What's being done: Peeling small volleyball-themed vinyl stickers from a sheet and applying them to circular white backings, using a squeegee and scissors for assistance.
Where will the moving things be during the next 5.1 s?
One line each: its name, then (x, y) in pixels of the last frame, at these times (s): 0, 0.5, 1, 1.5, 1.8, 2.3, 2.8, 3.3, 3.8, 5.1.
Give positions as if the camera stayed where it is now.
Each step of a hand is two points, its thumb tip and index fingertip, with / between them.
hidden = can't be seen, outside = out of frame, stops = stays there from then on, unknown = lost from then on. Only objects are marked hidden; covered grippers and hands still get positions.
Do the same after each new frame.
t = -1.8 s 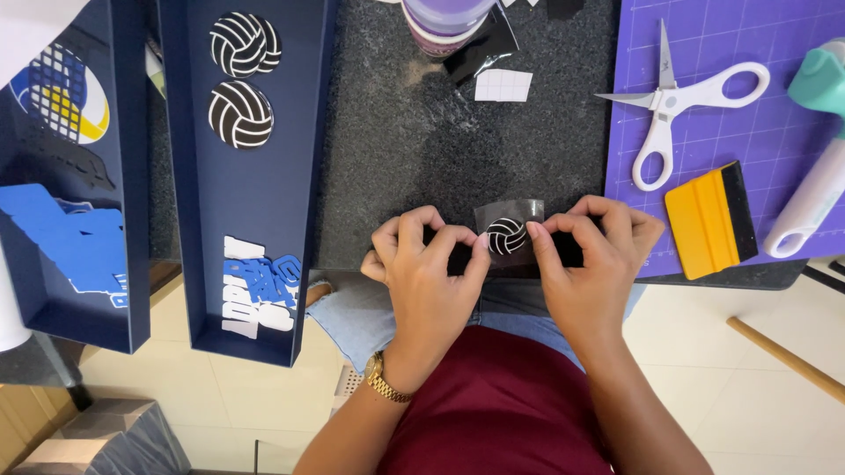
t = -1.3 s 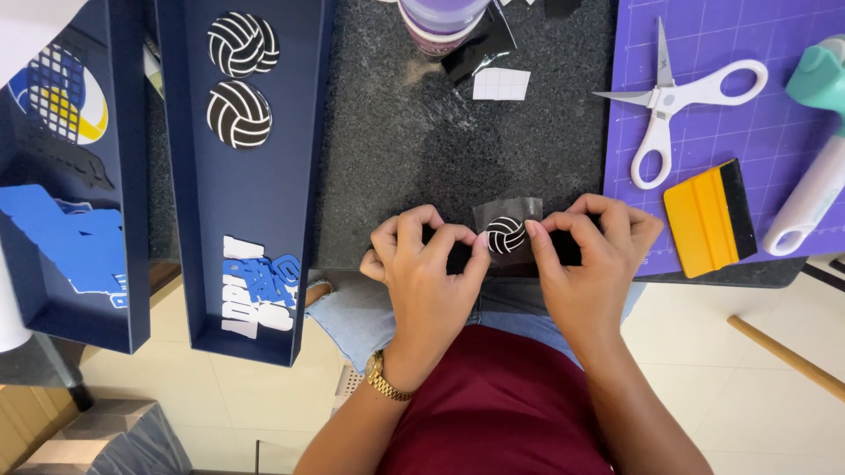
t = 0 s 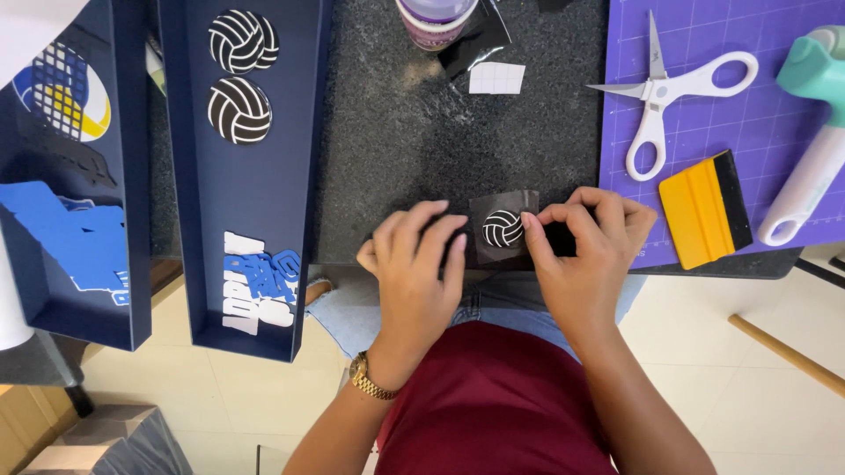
black and white volleyball sticker: (502, 228) (503, 228) (503, 228) (503, 228) (503, 228) (503, 228) (503, 228) (503, 228) (503, 228) (499, 379)
clear transfer tape square: (503, 227) (503, 220) (503, 220) (503, 220) (503, 220) (503, 220) (503, 220) (503, 220) (503, 220) (511, 387)
yellow squeegee with black edge: (705, 210) (705, 210) (690, 223) (528, 228) (518, 212) (505, 220) (512, 243) (532, 198) (674, 213) (690, 339)
left hand: (462, 235)/(463, 221) (512, 290)/(511, 227) (494, 339)/(528, 256) (481, 300)/(488, 271) (469, 295)/(482, 271) (464, 291)/(477, 274) (461, 292)/(478, 277) (464, 297)/(482, 284) (463, 290)/(480, 282) (457, 432)/(471, 416)
right hand: (531, 207)/(545, 222) (632, 225)/(653, 237) (655, 225)/(735, 190) (508, 235)/(541, 182) (498, 230)/(525, 179) (486, 232)/(515, 183) (489, 242)/(531, 193) (514, 205)/(565, 157) (555, 206)/(575, 187) (535, 471)/outside

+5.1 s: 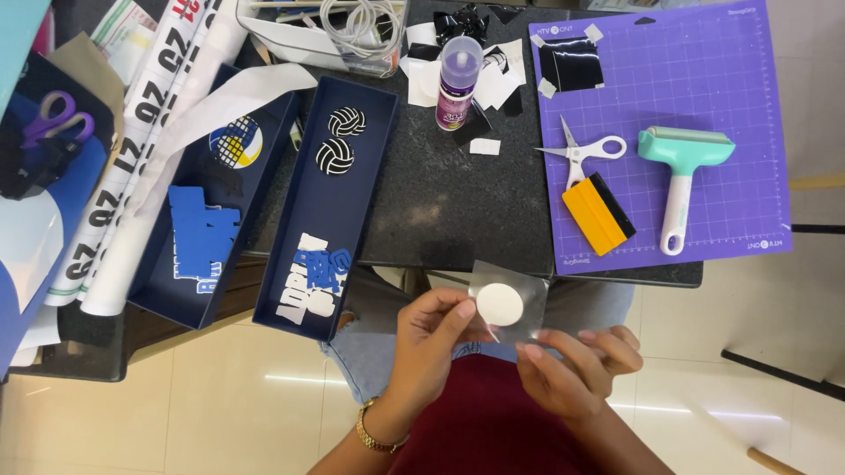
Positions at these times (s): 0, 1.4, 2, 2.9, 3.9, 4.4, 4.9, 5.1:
black and white volleyball sticker: (499, 303) (498, 340) (506, 336) (535, 323) (617, 305) outside outside (746, 308)
clear transfer tape square: (507, 302) (494, 329) (495, 336) (500, 333) (444, 282) (553, 284) (641, 285) (672, 286)
left hand: (472, 305)/(481, 306) (489, 357)/(498, 360) (497, 343)/(503, 346) (479, 328)/(482, 333) (419, 292)/(429, 274) (707, 339)/(725, 334) (677, 317)/(701, 312) (677, 337)/(700, 313)
right hand: (528, 344)/(530, 348) (497, 364)/(509, 344) (521, 340)/(524, 344) (554, 317)/(554, 327) (641, 309)/(645, 307) outside outside (772, 323)/(778, 326)

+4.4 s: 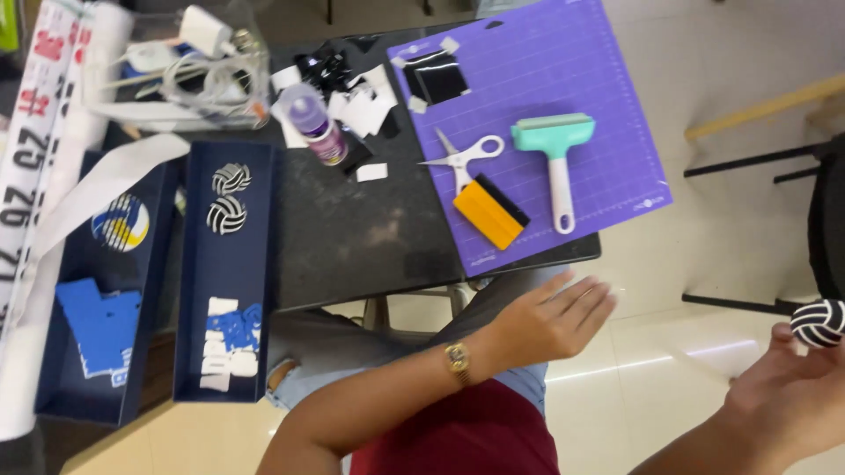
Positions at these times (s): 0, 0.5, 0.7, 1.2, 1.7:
black and white volleyball sticker: (819, 323) (768, 303) (644, 265) (261, 233) hidden
clear transfer tape square: (451, 290) (542, 268) (573, 260) hidden hidden
left hand: (599, 307)/(613, 298) (592, 286)/(611, 277) (588, 308)/(602, 280) (262, 235)/(258, 228) (143, 200)/(136, 190)
right hand: outside (755, 316)/(776, 298) (663, 273)/(666, 276) (386, 282)/(374, 271) (441, 268)/(435, 259)

